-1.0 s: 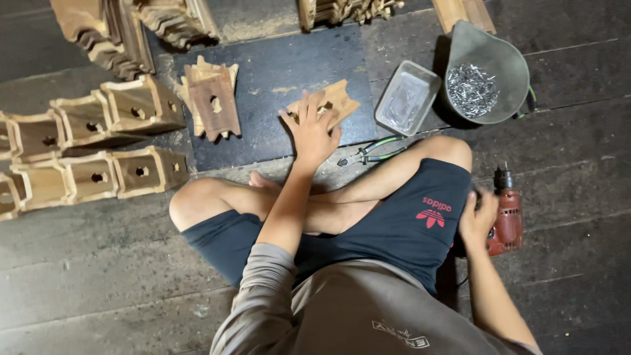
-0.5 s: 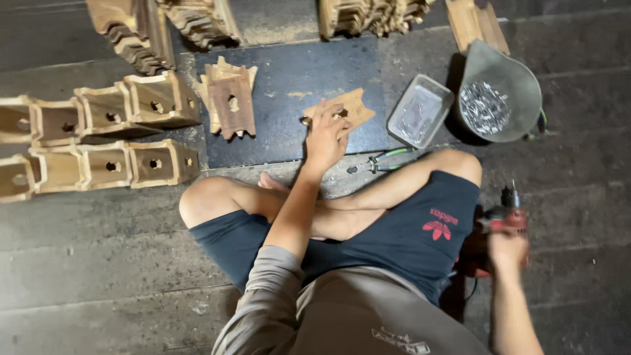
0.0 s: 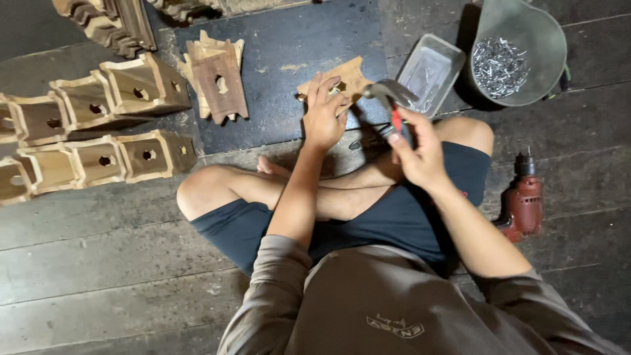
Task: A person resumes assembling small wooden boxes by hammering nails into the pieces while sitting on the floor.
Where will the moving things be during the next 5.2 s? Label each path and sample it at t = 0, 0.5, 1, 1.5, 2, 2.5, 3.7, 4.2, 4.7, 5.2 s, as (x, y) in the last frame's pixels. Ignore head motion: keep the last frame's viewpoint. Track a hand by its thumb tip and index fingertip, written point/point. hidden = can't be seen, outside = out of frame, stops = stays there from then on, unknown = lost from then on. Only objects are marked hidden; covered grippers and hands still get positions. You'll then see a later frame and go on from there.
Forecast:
light wooden box with keyhole cutout: (336, 86) (333, 83) (336, 84) (334, 84) (336, 84) (331, 84) (320, 85) (336, 86) (342, 86) (344, 88)
claw hammer with red and black handle: (393, 108) (377, 106) (394, 92) (377, 101) (393, 100) (381, 108) (477, 215) (471, 232) (471, 232) hidden
left hand: (344, 112)/(346, 106) (343, 112)/(343, 105) (344, 110)/(340, 92) (342, 108)/(338, 94) (343, 109)/(340, 94) (342, 112)/(339, 94) (342, 103)/(309, 74) (332, 129)/(322, 87) (334, 125)/(322, 85) (334, 125)/(316, 87)
right hand: (395, 134)/(399, 109) (379, 128)/(376, 108) (395, 121)/(399, 96) (379, 124)/(377, 109) (391, 126)/(392, 111) (388, 126)/(383, 112) (469, 224)/(482, 216) (406, 91)/(412, 78) (421, 77)/(422, 76) (343, 102)/(341, 97)

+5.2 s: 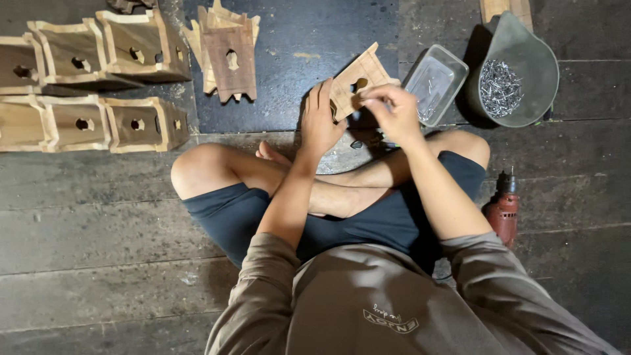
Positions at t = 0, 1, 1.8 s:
small metal nail: (357, 95) (352, 106) (351, 106)
right hand: (362, 99)/(362, 93) (356, 107)/(357, 108) (354, 109)/(355, 109)

